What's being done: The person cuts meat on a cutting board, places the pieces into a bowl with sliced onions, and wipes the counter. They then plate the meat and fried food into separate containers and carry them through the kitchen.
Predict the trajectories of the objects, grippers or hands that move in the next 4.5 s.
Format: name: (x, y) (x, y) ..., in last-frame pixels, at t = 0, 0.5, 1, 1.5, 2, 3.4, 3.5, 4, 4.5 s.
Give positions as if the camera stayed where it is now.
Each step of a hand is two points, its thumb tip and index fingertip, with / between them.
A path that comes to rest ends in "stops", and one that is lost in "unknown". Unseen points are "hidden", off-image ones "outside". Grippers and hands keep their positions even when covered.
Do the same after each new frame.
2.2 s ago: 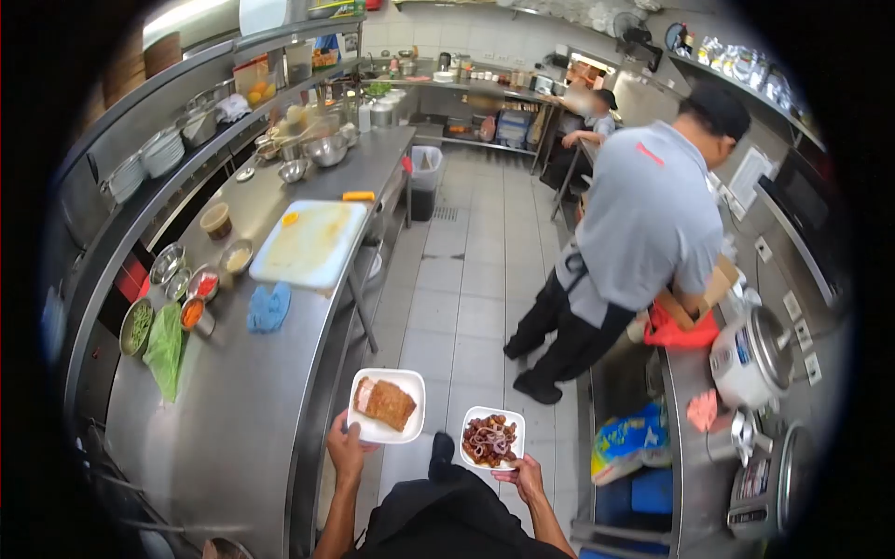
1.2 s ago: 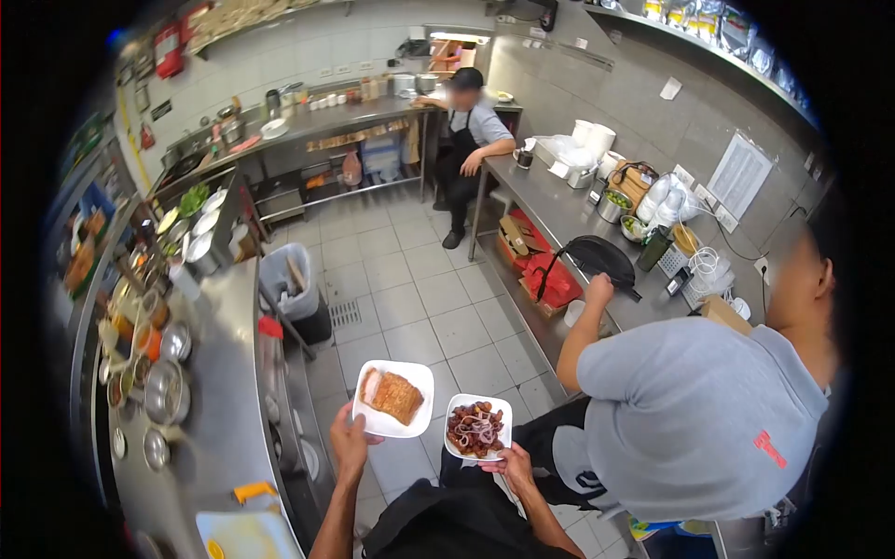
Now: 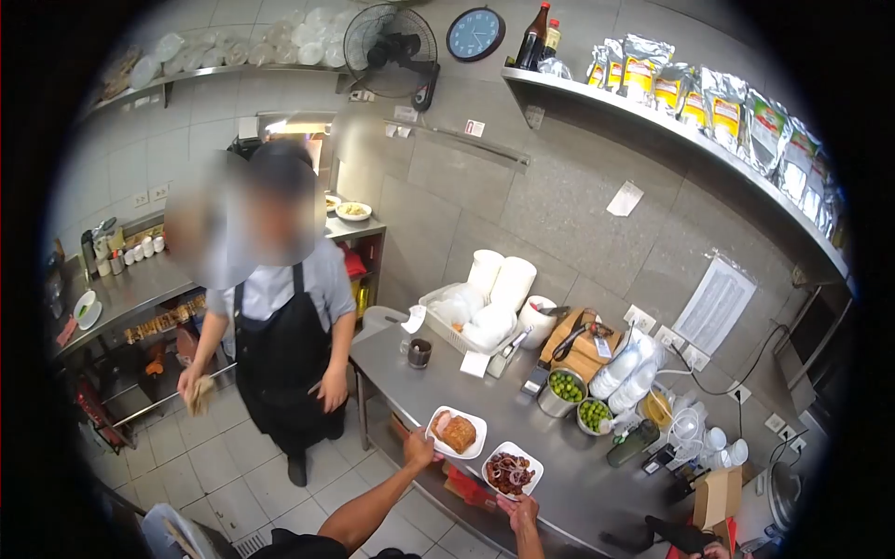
white dish with roast pork slab: (456, 432) (470, 403) (470, 403) hidden hidden hidden hidden hidden hidden
white dish with chopped meat and onions: (512, 471) (518, 435) (518, 435) hidden hidden hidden hidden hidden hidden
left hand: (431, 437)/(428, 429) (450, 421)/(443, 413) outside outside unknown
right hand: (515, 497)/(515, 493) (526, 497)/(527, 496) outside unknown

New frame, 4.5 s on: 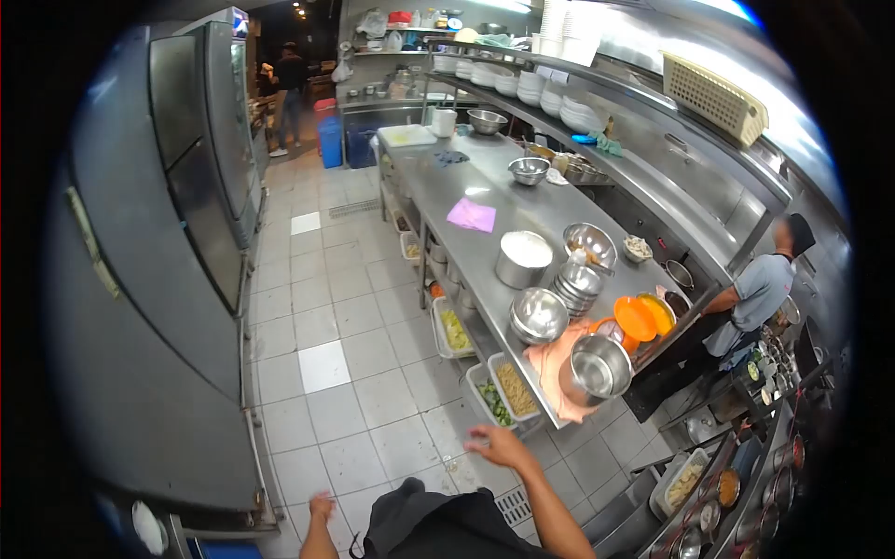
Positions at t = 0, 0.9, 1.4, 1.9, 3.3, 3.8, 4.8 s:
white square serving dish: hidden (574, 107) (569, 101) (513, 186) (515, 232) stops
perforated steel strainer bowl: (589, 247) (589, 247) (589, 247) (589, 247) (545, 199) (533, 185) (580, 242)
metal tongs: hidden (594, 262) (594, 262) (594, 262) (541, 219) (525, 211) (570, 211)
golden fried food pieces: (593, 257) (593, 257) (593, 257) (593, 257) (540, 219) (520, 222) (517, 239)
left hand: (329, 496)/(330, 488) (376, 364)/(378, 364) (386, 206)/(384, 208) (506, 169)/(507, 184) (530, 187)/(529, 183) (516, 180)/(515, 176) (557, 199)/(551, 206)
right hand: (468, 447)/(472, 432) (558, 96)/(568, 99) (562, 98)/(570, 99) (498, 167)/(504, 170) (543, 221)/(549, 221) (531, 214)/(532, 214) (555, 214)/(561, 218)

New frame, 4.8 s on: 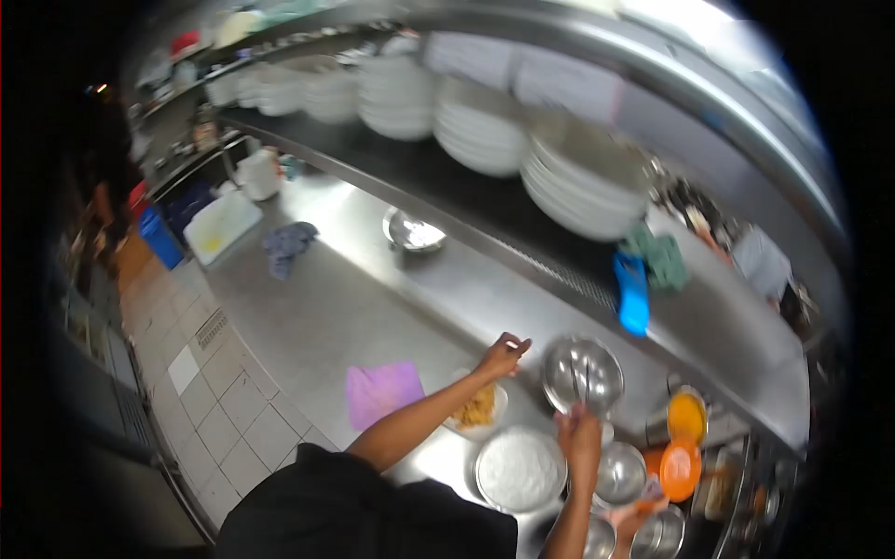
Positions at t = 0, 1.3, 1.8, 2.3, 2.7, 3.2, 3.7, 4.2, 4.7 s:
white square serving dish: (477, 408) (477, 408) (477, 408) (477, 408) (477, 408) (468, 394) (428, 435) outside hidden
golden fried food pieces: (477, 407) (477, 407) (477, 407) (477, 407) (477, 407) (476, 393) (430, 432) outside hidden
white paper order tickets: (531, 74) (408, 119) outside hidden hidden hidden hidden hidden hidden
left hand: (529, 339)/(518, 344) (376, 109)/(402, 122) outside unknown
right hand: (560, 416)/(570, 414) (428, 126)/(447, 152) (420, 437)/(420, 444) unknown

